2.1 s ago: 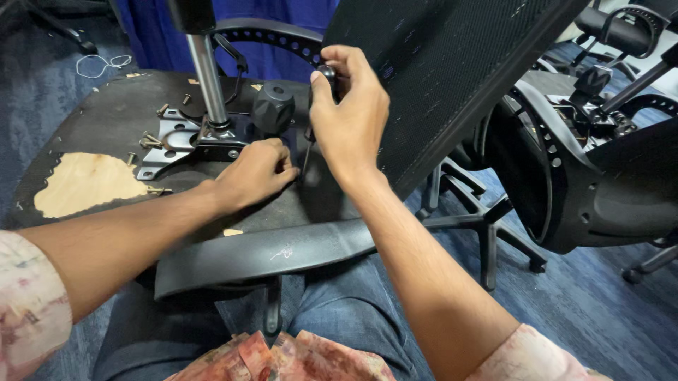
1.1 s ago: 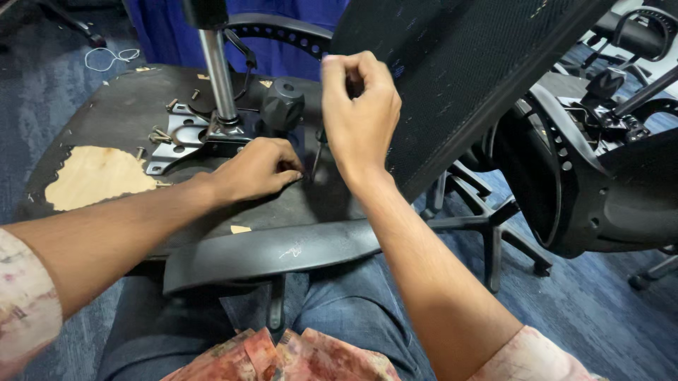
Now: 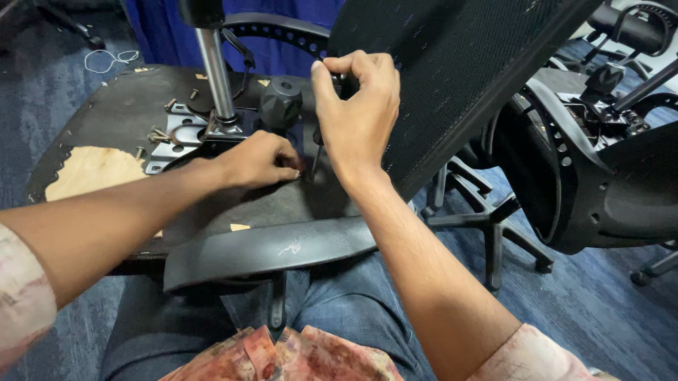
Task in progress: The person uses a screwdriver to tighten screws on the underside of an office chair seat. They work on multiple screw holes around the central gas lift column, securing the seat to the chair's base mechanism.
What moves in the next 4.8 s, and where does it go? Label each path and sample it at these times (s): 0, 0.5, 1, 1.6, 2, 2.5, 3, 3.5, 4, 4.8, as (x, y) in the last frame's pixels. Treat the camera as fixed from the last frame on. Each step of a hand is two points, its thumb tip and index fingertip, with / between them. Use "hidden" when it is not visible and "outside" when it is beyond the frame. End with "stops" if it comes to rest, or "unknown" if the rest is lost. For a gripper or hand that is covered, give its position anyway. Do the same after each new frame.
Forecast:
black-handled screwdriver: (322, 124) (322, 125) (334, 111) (329, 111) (325, 110) (319, 112) (317, 109) (317, 111) (319, 108) (312, 109)
left hand: (296, 176)/(299, 168) (304, 155)/(288, 161) (303, 168)/(298, 166) (295, 172)/(301, 170) (310, 165)/(291, 167) (303, 171)/(288, 165) (305, 174)/(294, 170) (297, 176)/(296, 172) (297, 176)/(291, 173) (293, 171)/(287, 170)
right hand: (321, 66)/(333, 72) (330, 66)/(334, 62) (324, 71)/(329, 65) (317, 71)/(323, 68) (312, 71)/(328, 62) (307, 70)/(325, 69) (309, 61)/(317, 49) (314, 63)/(319, 51) (316, 65)/(317, 56) (312, 64)/(321, 48)

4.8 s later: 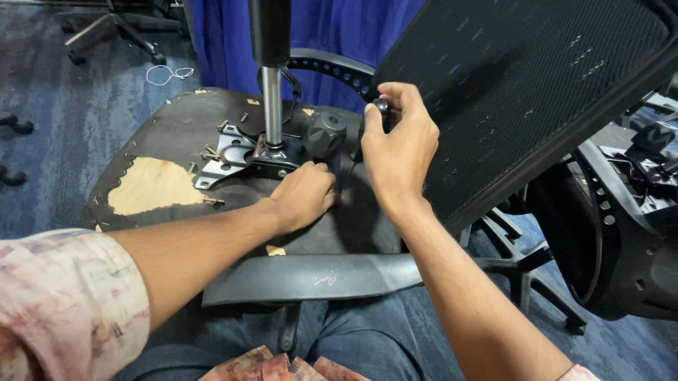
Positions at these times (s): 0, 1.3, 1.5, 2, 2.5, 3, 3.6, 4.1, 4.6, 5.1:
black-handled screwdriver: (364, 143) (363, 143) (366, 142) (366, 143) (360, 141) (358, 143) (368, 140) (371, 140) (379, 148) (377, 145)
left hand: (333, 195)/(327, 193) (334, 200)/(327, 192) (331, 200)/(335, 193) (335, 201)/(337, 191) (331, 194)/(329, 193) (345, 195)/(330, 197) (350, 194)/(338, 186) (293, 205)/(283, 208) (333, 181)/(334, 169) (332, 190)/(336, 175)
right hand: (371, 101)/(381, 87) (372, 99)/(384, 102) (371, 99)/(382, 99) (370, 103)/(381, 103) (363, 104)/(376, 105) (359, 102)/(373, 105) (373, 104)/(385, 92) (380, 101)/(394, 90) (391, 108)/(406, 100) (385, 105)/(399, 96)

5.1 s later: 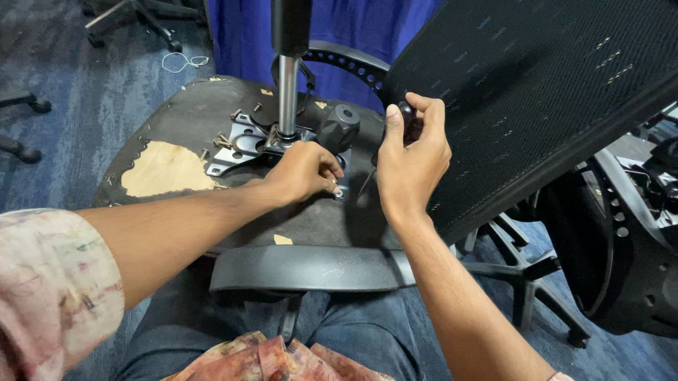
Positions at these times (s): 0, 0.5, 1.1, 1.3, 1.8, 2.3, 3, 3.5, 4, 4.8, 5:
left hand: (335, 191)/(339, 176) (336, 201)/(342, 182) (328, 208)/(340, 193) (326, 203)/(339, 194) (328, 203)/(332, 197) (328, 195)/(335, 191) (340, 204)/(346, 200) (348, 190)/(350, 184) (344, 189)/(341, 187) (340, 200)/(340, 197) (338, 202)/(335, 198)

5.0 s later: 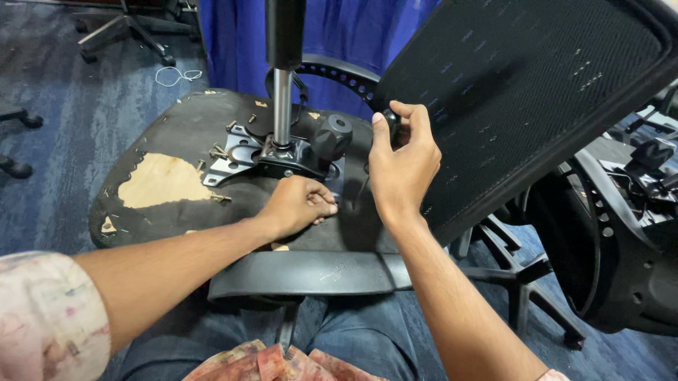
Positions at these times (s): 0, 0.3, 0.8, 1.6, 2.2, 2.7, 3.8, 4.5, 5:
black-handled screwdriver: (374, 155) (374, 155) (372, 156) (372, 155) (379, 148) (427, 149) (429, 240) (450, 193) (423, 197)
black office chair with upturned seat: (282, 174) (282, 174) (282, 174) (282, 174) (289, 178) (312, 199) (312, 198) (323, 193) (343, 185)
silver screw with washer: hidden (321, 191) (314, 188) (305, 204) (387, 173) stops
left hand: (333, 209)/(330, 206) (320, 192)/(318, 187) (317, 190)/(320, 184) (312, 212)/(297, 188) (333, 293)/(309, 297) (448, 277)/(395, 281) (210, 101)/(199, 89) (199, 119)/(180, 114) (205, 156)/(166, 162)
right hand: (379, 117)/(391, 110) (376, 116)/(392, 107) (377, 117)/(391, 109) (370, 118)/(385, 108) (383, 106)/(400, 97) (435, 107)/(452, 98) (472, 199)/(484, 194) (488, 153)/(484, 150) (455, 154)/(461, 150)

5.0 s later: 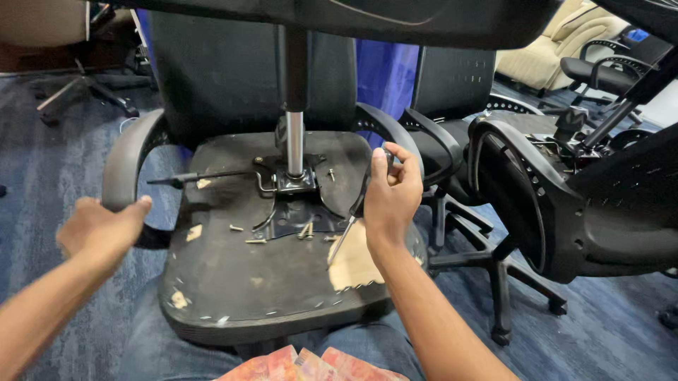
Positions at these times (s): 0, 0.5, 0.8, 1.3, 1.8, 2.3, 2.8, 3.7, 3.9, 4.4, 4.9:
black-handled screwdriver: (361, 197) (387, 210) (413, 227) (415, 241) (400, 222) (364, 275) (357, 283) (357, 300) (350, 290) (360, 298) (363, 314)
black office chair with upturned seat: (293, 204) (325, 215) (369, 250) (384, 285) (403, 302) (394, 296) stops
left hand: (147, 205)/(106, 220) (208, 272)/(182, 303) (240, 271)/(225, 251) (303, 355)/(254, 318) (300, 347)/outside (330, 340)/(334, 308) (334, 327)/(339, 315) (331, 338)/(328, 326) (332, 340)/(332, 328) (333, 344)/(323, 331) (330, 343)/(326, 330)
right hand: (378, 152)/(383, 148) (406, 162)/(414, 155) (425, 185)/(438, 173) (439, 193)/(455, 175) (415, 176)/(428, 149) (365, 225)/(367, 199) (340, 258)/(348, 228) (349, 261)/(337, 249) (335, 254)/(341, 234) (349, 260)/(352, 246) (352, 286)/(349, 259)

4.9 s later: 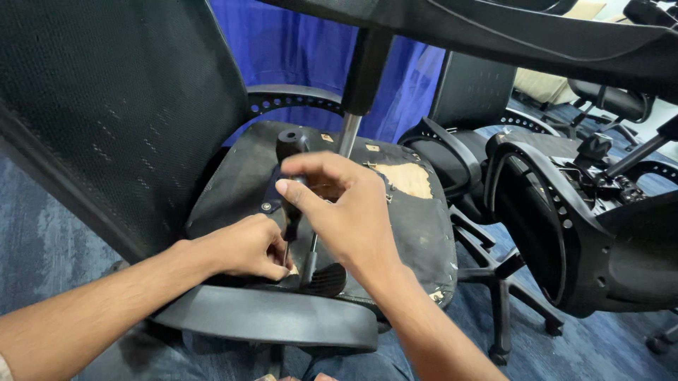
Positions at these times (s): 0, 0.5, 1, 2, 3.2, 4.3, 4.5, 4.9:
black-handled screwdriver: (292, 215) (295, 200) (303, 198) (309, 210) (322, 189) (264, 155) stops
small silver screw: (286, 271) (290, 267) (289, 265) (293, 267) (279, 241) stops
left hand: (284, 274)/(283, 266) (288, 264)/(291, 259) (285, 274)/(290, 262) (287, 274)/(280, 270) (250, 224)/(258, 211) (263, 209)/(264, 202) (257, 211)/(265, 201) (264, 212)/(265, 201)
right hand: (283, 187)/(286, 170) (275, 163)/(295, 158) (292, 153)/(306, 151) (289, 172)/(308, 166) (320, 166)/(333, 138) (260, 142)/(258, 113) (255, 130)/(268, 115) (256, 125)/(282, 118)

